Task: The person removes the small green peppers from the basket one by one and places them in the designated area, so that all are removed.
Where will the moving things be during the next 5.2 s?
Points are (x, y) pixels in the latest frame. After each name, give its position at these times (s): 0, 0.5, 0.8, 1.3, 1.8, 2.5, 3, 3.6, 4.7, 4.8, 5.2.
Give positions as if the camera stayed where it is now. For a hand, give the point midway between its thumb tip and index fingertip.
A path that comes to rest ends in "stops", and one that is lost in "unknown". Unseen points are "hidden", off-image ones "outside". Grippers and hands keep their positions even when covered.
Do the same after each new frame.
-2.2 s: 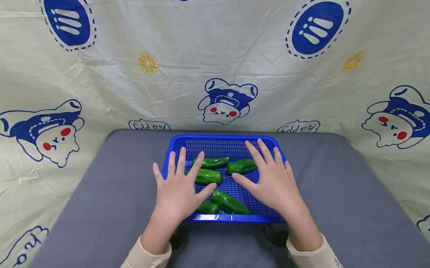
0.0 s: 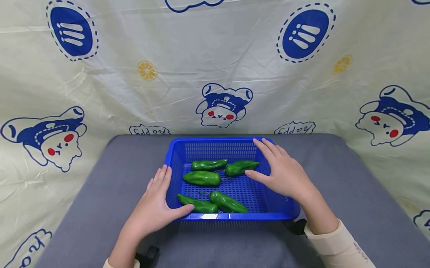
small green pepper: (240, 167) (240, 167) (240, 167) (240, 167) (237, 168) (234, 170) (238, 175) (241, 177) (242, 174) (242, 173) (241, 168)
right hand: (257, 155) (254, 158) (247, 161) (244, 160) (243, 163) (239, 167) (239, 172) (241, 176) (244, 171) (243, 169) (243, 164)

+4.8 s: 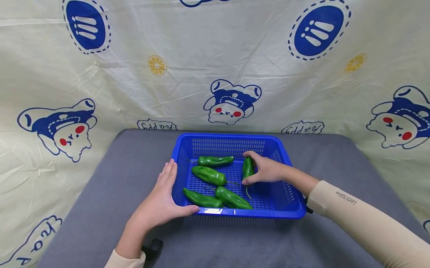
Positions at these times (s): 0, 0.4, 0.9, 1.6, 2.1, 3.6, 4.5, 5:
small green pepper: (248, 170) (248, 165) (263, 158) (286, 157) (306, 158) (311, 178) stops
left hand: (195, 182) (195, 182) (195, 182) (198, 182) (205, 181) unknown
right hand: (250, 167) (250, 162) (264, 156) (289, 152) (310, 153) (312, 160) (281, 135) (256, 140)

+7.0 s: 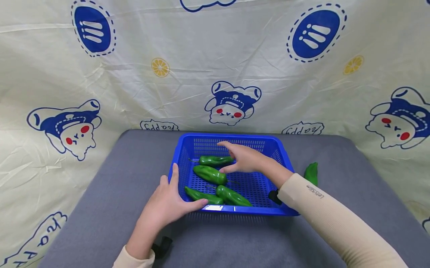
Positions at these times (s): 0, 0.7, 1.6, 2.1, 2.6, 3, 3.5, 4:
small green pepper: (210, 175) (210, 175) (205, 175) (209, 174) (215, 173) (223, 169) (242, 157) (273, 152)
right hand: (225, 158) (214, 169) (208, 177) (212, 180) (215, 178) (222, 174) (240, 163) (267, 153)

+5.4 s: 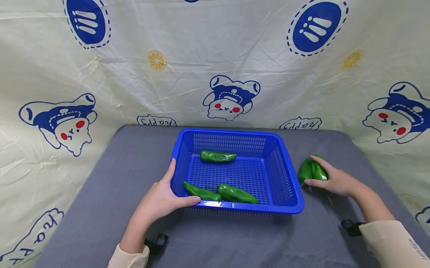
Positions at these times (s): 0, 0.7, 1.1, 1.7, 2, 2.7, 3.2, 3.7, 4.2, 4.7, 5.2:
small green pepper: (318, 171) (325, 182) (332, 184) stops
right hand: (314, 167) (322, 166) (322, 137) (261, 132) (237, 143) (210, 178) (208, 187) (210, 193) (205, 194) stops

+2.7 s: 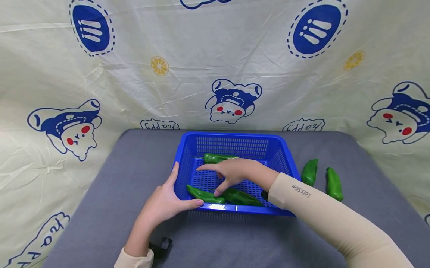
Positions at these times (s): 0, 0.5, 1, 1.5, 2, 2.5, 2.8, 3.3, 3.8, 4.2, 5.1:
long green pepper: (205, 196) (205, 196) (203, 196) (202, 195) (201, 195) (204, 194) (205, 191) (203, 192) (209, 196) (208, 189) (208, 178)
right hand: (213, 181) (210, 190) (213, 196) (208, 197) (207, 196) (210, 194) (208, 190) (208, 192) (208, 197) (204, 189) (204, 172)

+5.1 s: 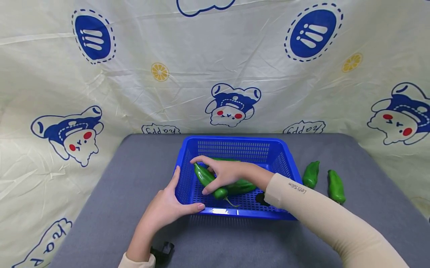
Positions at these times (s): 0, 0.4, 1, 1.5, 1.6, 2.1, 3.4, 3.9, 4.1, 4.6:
long green pepper: (209, 181) (230, 173) (277, 164) (325, 177) (328, 179) (329, 187) (314, 187) stops
right hand: (205, 175) (225, 166) (272, 154) (320, 160) (323, 163) (322, 174) (303, 140) (251, 164) (242, 173) (233, 188)

